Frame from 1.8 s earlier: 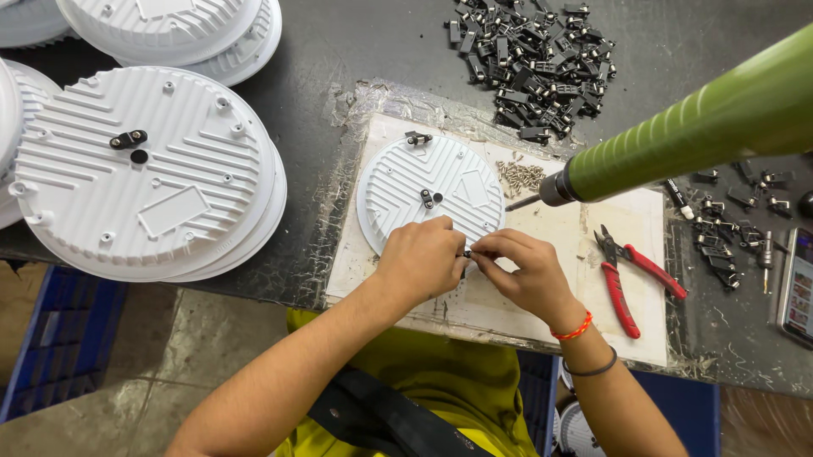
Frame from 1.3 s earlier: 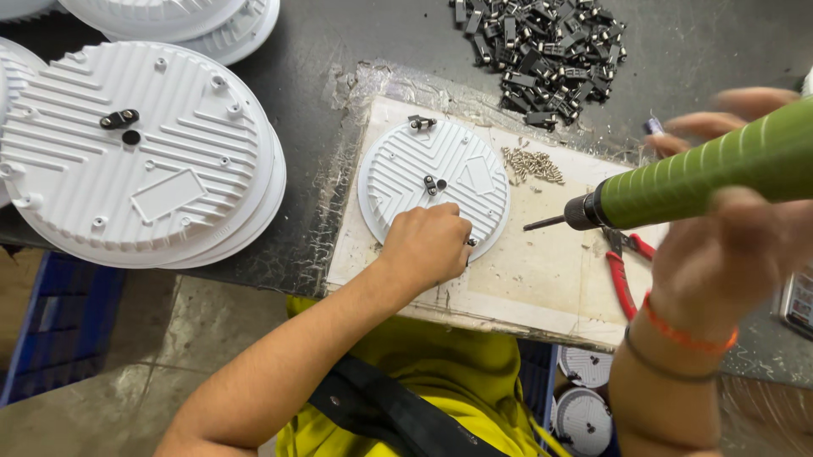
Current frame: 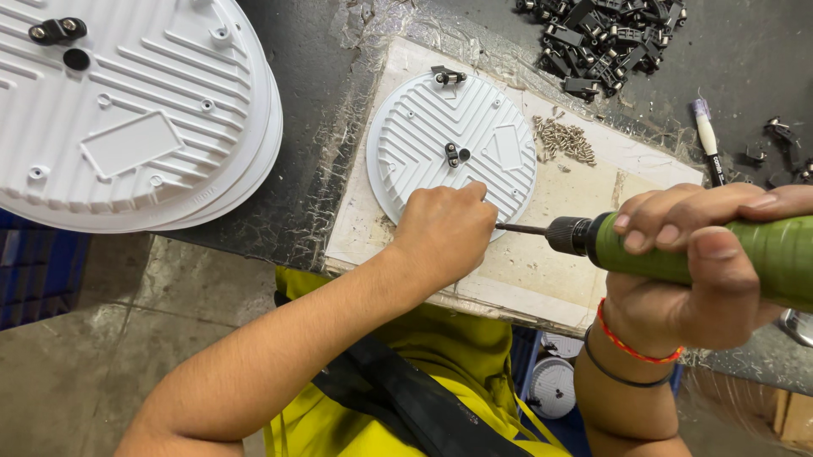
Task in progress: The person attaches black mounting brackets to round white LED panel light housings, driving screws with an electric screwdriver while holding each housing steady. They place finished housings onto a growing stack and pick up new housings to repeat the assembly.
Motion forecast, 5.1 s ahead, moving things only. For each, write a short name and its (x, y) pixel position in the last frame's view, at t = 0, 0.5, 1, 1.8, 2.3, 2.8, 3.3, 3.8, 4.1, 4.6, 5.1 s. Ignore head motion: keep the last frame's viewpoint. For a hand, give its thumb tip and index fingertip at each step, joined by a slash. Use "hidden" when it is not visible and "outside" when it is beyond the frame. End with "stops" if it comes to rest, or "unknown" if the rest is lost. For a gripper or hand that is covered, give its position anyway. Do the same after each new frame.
green electric screwdriver: (711, 254) (690, 249) (722, 208) outside outside outside outside outside (801, 180) (751, 250) (736, 271)
left hand: (472, 227)/(470, 230) (484, 230)/(477, 237) (487, 241)/(472, 220) (472, 226)/(457, 218) (477, 237)/(478, 207) (485, 244)/(457, 156) (487, 239)/(460, 158) (489, 245)/(460, 158) stops
right hand: (725, 239)/(749, 215) (712, 253)/(727, 221) (698, 202)/(732, 157) (541, 159)/(538, 147) (535, 171)/(537, 159) (542, 193)/(546, 184) (484, 228)/(485, 217) (558, 214)/(570, 200) outside (702, 205)/(739, 175) (634, 223)/(702, 209)

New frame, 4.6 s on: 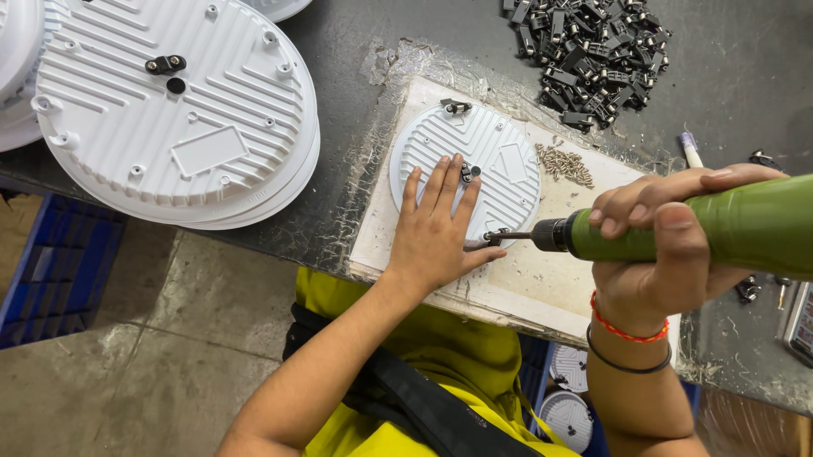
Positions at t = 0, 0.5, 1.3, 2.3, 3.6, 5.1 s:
green electric screwdriver: (711, 228) (691, 243) (701, 176) outside outside outside
round white light housing: (465, 176) (465, 176) (465, 176) (468, 258) (483, 373) (466, 321)
black mounting bracket: (494, 237) (494, 237) (494, 237) (469, 314) hidden hidden
left hand: (502, 255)/(472, 178) (502, 255)/(473, 177) (498, 257)/(471, 183) (466, 329)/(488, 308) (345, 271)/(383, 312) (351, 259)/(396, 257)
right hand: (680, 206)/(711, 183) (623, 220)/(679, 207) (600, 197)/(641, 170) (783, 168)/(812, 149) (618, 321)/(561, 378) (591, 316)/(531, 296)

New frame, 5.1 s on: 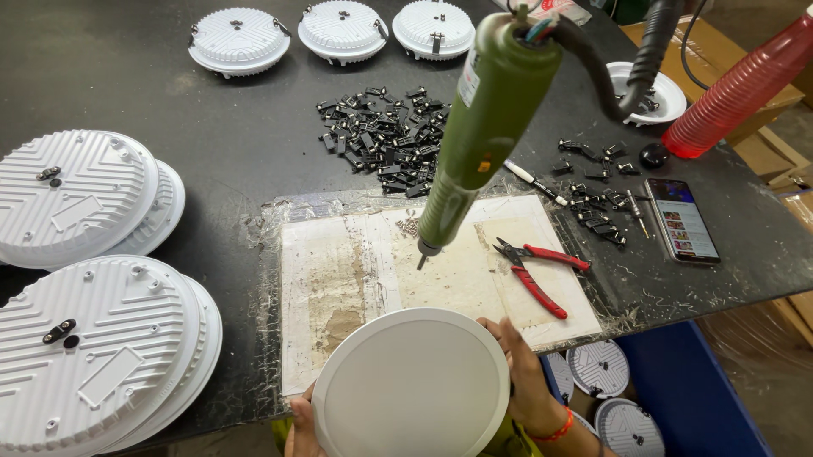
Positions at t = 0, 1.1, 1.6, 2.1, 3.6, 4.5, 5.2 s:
green electric screwdriver: (483, 127) (483, 127) (483, 127) (483, 127) (483, 127) (483, 127) (482, 148)
round white light housing: (412, 387) (625, 195) (551, 124) (498, 73) (521, 67) stops
round white light housing: (76, 349) (76, 349) (76, 349) (76, 349) (76, 349) (161, 342) (350, 301)
left hand: (296, 389)/(347, 365) (337, 274)/(330, 270) (357, 257)/(348, 261) (357, 265)/(348, 273) (362, 287)/(348, 281) (179, 388)/(174, 360) (349, 381)/(339, 381)
right hand: (505, 325)/(461, 334) (690, 203)/(672, 188) unknown

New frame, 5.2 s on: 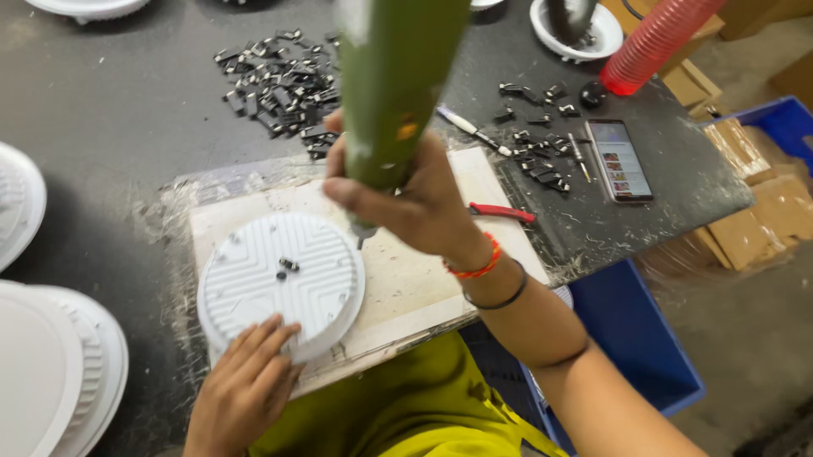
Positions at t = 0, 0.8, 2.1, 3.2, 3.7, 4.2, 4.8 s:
green electric screwdriver: (391, 95) (450, 155) (412, 175) (463, 109) stops
round white light housing: (282, 286) (289, 261) stops
black mounting bracket: hidden hidden hidden hidden hidden (350, 149) (402, 288)
left hand: (295, 370)/(283, 370) (365, 287)/(323, 252) (366, 288)/(327, 248) unknown
right hand: (333, 186)/(333, 140) (377, 209)/(386, 191) (357, 208)/(367, 187) (462, 211)/(443, 223) (409, 160)/(405, 165) (344, 142)/(368, 142) (420, 280)/(414, 274)

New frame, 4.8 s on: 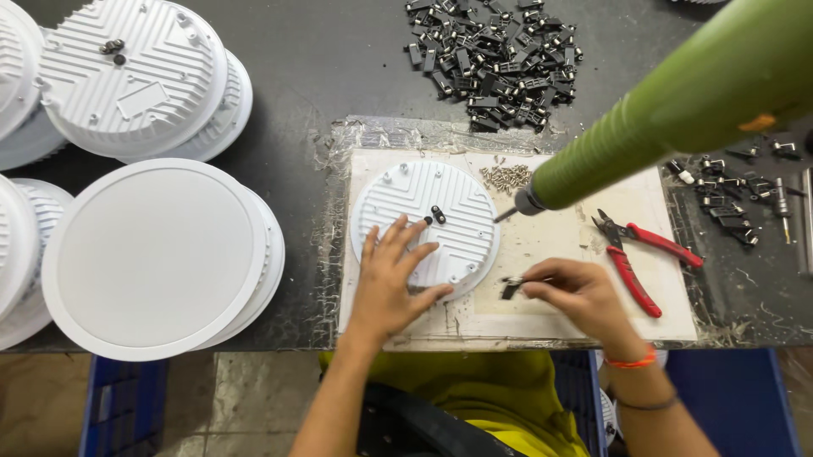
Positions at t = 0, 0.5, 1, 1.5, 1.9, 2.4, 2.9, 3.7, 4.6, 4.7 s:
black mounting bracket: (512, 287) (475, 302) (477, 304) (478, 297) (480, 321) (466, 279) (472, 279) (471, 283) (475, 280) (476, 277)
left hand: (448, 291)/(433, 252) (464, 309)/(462, 297) (468, 312)/(465, 301) (462, 299)/(469, 306) (477, 330)/(470, 329) (462, 276)/(437, 256) (458, 272)/(450, 266) (471, 283)/(457, 282) stops
right hand: (534, 286)/(529, 277) (495, 307)/(490, 292) (495, 308)/(492, 298) (492, 307)/(486, 308) (490, 326)/(495, 331) (458, 295)/(477, 287) (473, 293)/(491, 290) (501, 268)/(492, 260) (494, 266)/(494, 263) (540, 231)/(539, 228)

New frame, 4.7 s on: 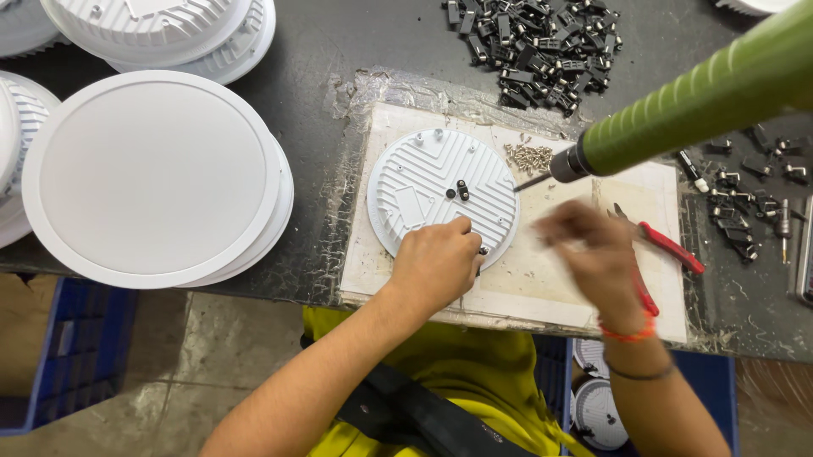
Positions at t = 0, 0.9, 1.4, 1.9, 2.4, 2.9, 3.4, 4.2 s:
green electric screwdriver: (699, 99) (656, 209) (637, 207) (594, 203) (592, 171) (741, 162) (745, 135) (745, 135)
left hand: (479, 259)/(464, 257) (482, 264)/(463, 262) (484, 266)/(466, 262) (487, 266)/(474, 262) (483, 272)/(468, 253) (487, 271)/(461, 207) stops
right hand: (556, 216)/(556, 212) (622, 204)/(645, 194) (621, 203)/(647, 189) (618, 241)/(640, 210) (599, 205)/(622, 178) (641, 177)/(606, 169) (550, 194)/(555, 187) (488, 259)/(482, 246)

